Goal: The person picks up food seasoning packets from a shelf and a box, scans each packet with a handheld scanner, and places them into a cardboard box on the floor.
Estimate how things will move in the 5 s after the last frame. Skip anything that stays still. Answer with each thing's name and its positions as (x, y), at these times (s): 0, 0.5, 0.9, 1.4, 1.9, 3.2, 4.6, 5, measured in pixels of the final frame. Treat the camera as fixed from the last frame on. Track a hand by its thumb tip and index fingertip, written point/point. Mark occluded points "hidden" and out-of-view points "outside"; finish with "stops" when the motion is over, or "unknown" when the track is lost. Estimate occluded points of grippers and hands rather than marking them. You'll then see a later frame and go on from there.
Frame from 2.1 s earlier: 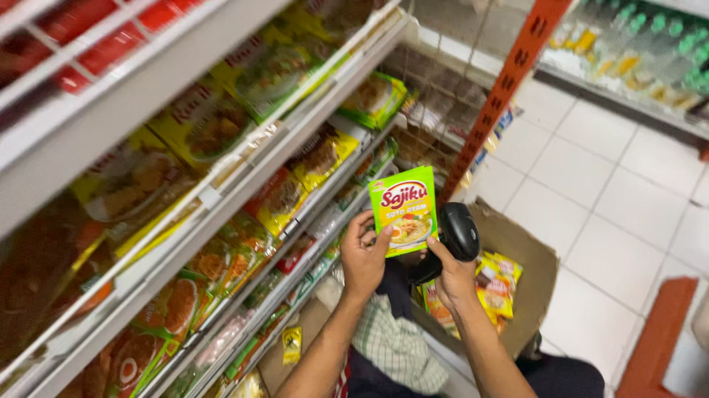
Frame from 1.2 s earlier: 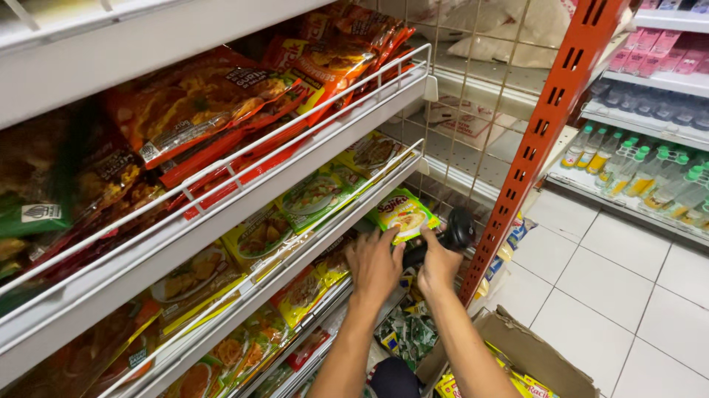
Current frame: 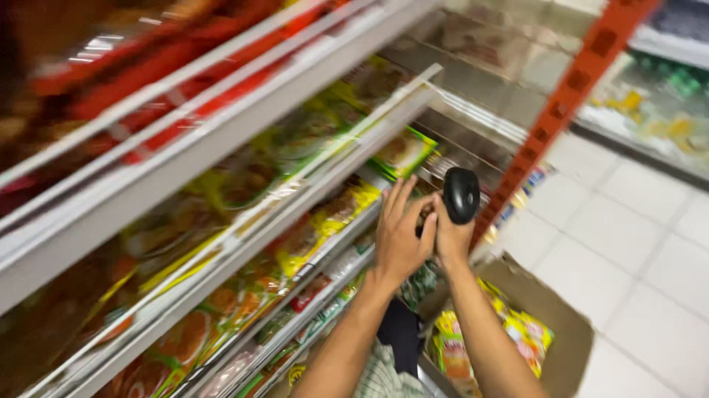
black handheld barcode scanner: (460, 197) (531, 367) (523, 362) (466, 342) (457, 340) (467, 383) (458, 382) outside
green Sajiku Nasi Goreng packets: hidden (482, 341) (482, 341) (463, 325) (459, 320) (417, 361) (404, 391) (387, 363)
left hand: (432, 218)/(430, 195) (483, 344)/(489, 323) (461, 353)/(467, 336) (458, 355)/(463, 342) (462, 350)/(465, 338) (417, 364)/(411, 343) (409, 386)/(421, 379) (386, 367)/(395, 356)
right hand: (437, 200)/(440, 196) (516, 362)/(512, 359) (512, 355)/(504, 355) (456, 352)/(462, 343) (451, 350)/(459, 341) outside/(454, 384) (439, 394)/(449, 381) outside

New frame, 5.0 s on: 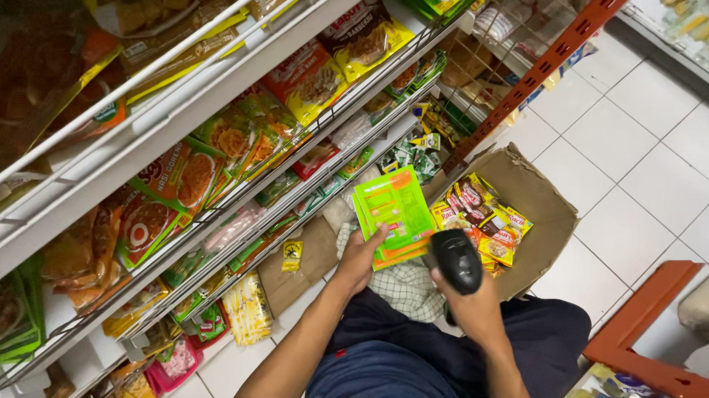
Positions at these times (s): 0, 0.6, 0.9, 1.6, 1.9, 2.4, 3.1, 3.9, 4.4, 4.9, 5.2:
black handheld barcode scanner: (455, 262) (418, 276) (461, 260) (483, 258) (427, 276) (438, 269) (465, 239) (297, 220) (251, 177) (224, 181) (215, 194)
green Sajiku Nasi Goreng packets: (394, 217) (398, 220) (412, 239) (403, 225) (400, 213) (399, 215) (417, 232) (215, 236) (159, 211) (140, 198) (131, 202)
left hand: (386, 227)/(395, 221) (389, 232)/(401, 224) (406, 250)/(412, 239) (396, 223)/(397, 217) (388, 220)/(395, 208) (397, 226)/(397, 213) (389, 250)/(378, 222) (212, 274)/(192, 267) (176, 257)/(149, 245) (180, 232)/(136, 213) (173, 230)/(151, 213)
right hand: (433, 275)/(442, 264) (402, 289)/(416, 263) (435, 274)/(443, 263) (458, 266)/(472, 255) (412, 293)/(419, 272) (415, 282)/(428, 262) (441, 259)/(434, 230) (267, 252)/(278, 227) (217, 206)/(235, 195) (204, 211)/(213, 190) (216, 216)/(211, 189)

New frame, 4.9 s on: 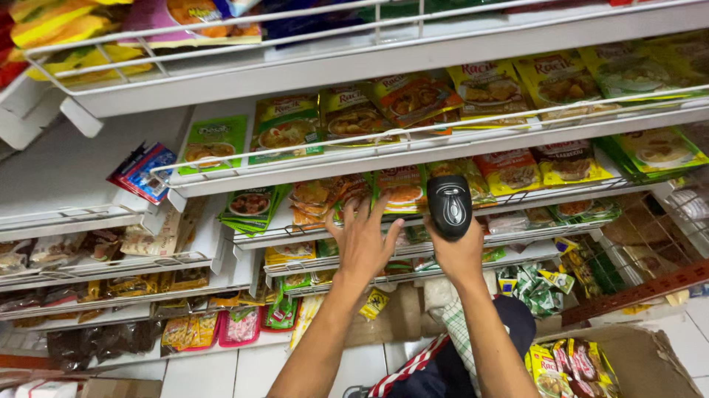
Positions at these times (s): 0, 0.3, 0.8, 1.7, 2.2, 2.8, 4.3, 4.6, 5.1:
black handheld barcode scanner: (450, 207) (438, 211) (415, 223) outside outside (614, 379) (604, 362) (617, 373) (618, 376)
green Sajiku Nasi Goreng packets: (400, 188) outside stops
left hand: (402, 222)/(386, 194) (395, 218)/(388, 200) (391, 230)/(383, 205) outside/(646, 389) (583, 391)/(600, 385) (609, 375)/(619, 362) (616, 373)/(624, 361) (615, 374)/(623, 363) (603, 371)/(618, 352)
right hand: (425, 218)/(436, 208) (427, 225)/(438, 207) (420, 238)/(420, 201) outside outside (599, 370)/(603, 374) (590, 357)/(591, 353) (600, 366)/(603, 361) (604, 371)/(602, 365)

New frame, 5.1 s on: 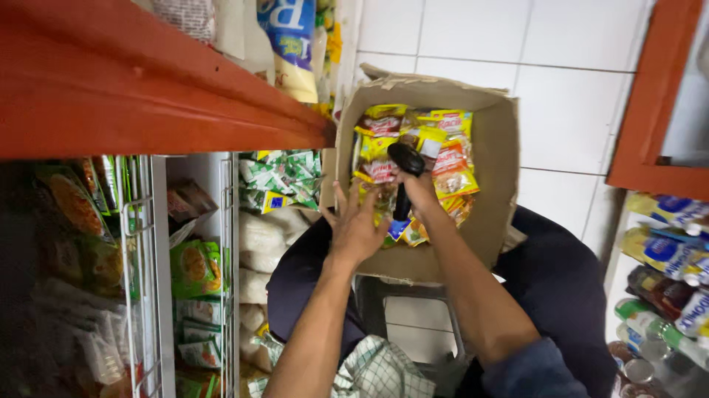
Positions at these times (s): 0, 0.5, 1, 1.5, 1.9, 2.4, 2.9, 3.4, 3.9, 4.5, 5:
black handheld barcode scanner: (405, 163) (475, 248) (550, 338) (525, 318) (485, 319) (495, 311) (461, 352) outside (533, 343) (401, 355) (400, 368)
brown and yellow Taburi packet: (379, 164) (430, 269) (456, 384) (433, 346) (416, 328) (415, 324) (397, 318) (357, 325) (307, 360) (369, 349) (367, 340)
white and green checkered cloth: (374, 370) (374, 370) (374, 370) (374, 370) (374, 370) (374, 370) (374, 370) (348, 389) (415, 338) outside (385, 381)
left hand: (387, 221)/(374, 189) (408, 260)/(415, 239) (420, 352)/(427, 330) (392, 321)/(371, 284) (408, 311)/(400, 282) (420, 322)/(396, 283) (411, 316)/(382, 280) (379, 316)/(344, 287) (321, 355)/(297, 316) (375, 342)/(377, 315) (359, 334)/(362, 300)
right hand: (397, 176)/(393, 170) (459, 273)/(449, 243) (517, 351)/(526, 314) (487, 329)/(496, 299) (452, 326)/(462, 309) (463, 322)/(466, 314) (450, 379)/(452, 371) outside/(400, 385) (483, 361)/(497, 338) (393, 361)/(403, 352) (396, 377)/(408, 345)

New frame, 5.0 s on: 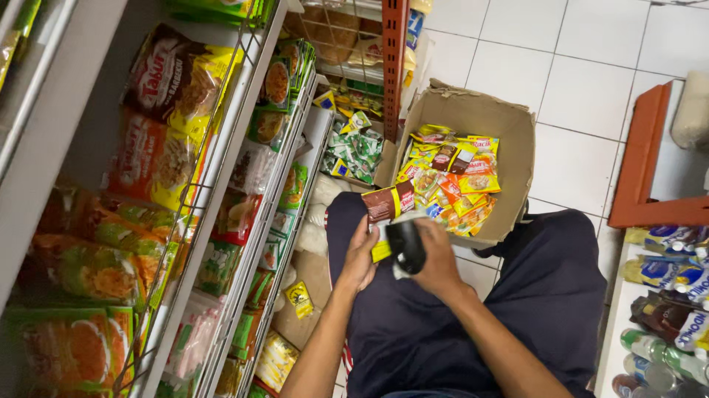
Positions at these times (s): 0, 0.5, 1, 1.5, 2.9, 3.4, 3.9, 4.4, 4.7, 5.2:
black handheld barcode scanner: (407, 247) (447, 219) (440, 217) (423, 200) (382, 222) (330, 190) (224, 83) (174, 43) (192, 82) (429, 154)
brown and yellow Taburi packet: (387, 214) (393, 233) (393, 219) (360, 198) (324, 231) (260, 194) (152, 116) (125, 90) (145, 87) (145, 87)
white and green checkered cloth: (397, 241) (432, 250) (428, 259) (391, 177) hidden (375, 189) stops
left hand: (377, 228)/(381, 209) (385, 228)/(390, 217) (386, 216)/(386, 208) (365, 201)/(353, 183) (295, 277)/(263, 258) (244, 272)/(200, 241) (139, 211)/(120, 206) (115, 150)/(114, 149) (161, 155)/(113, 140) (376, 192)/(372, 167)
right hand: (401, 258)/(415, 224) (429, 245)/(424, 230) (427, 242)/(430, 224) (409, 214)/(423, 199) (364, 247)/(363, 214) (301, 221)/(306, 190) (193, 121)/(200, 84) (142, 84)/(177, 74) (168, 109)/(199, 62) (414, 169)/(409, 158)

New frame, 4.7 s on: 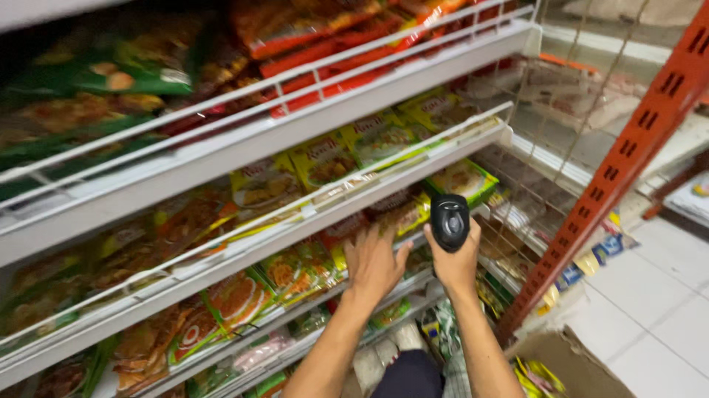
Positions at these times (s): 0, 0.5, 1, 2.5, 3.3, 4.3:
black handheld barcode scanner: (449, 222) (570, 380) outside (561, 379) outside outside
brown and yellow Taburi packet: hidden hidden hidden (530, 364) outside outside
left hand: (409, 245)/(393, 223) (508, 371)/(516, 349) (506, 393)/(520, 373) (512, 383)/(528, 353) outside outside
right hand: (428, 227)/(457, 216) (548, 381)/(546, 369) outside/(556, 397) (548, 374)/(542, 370) outside outside

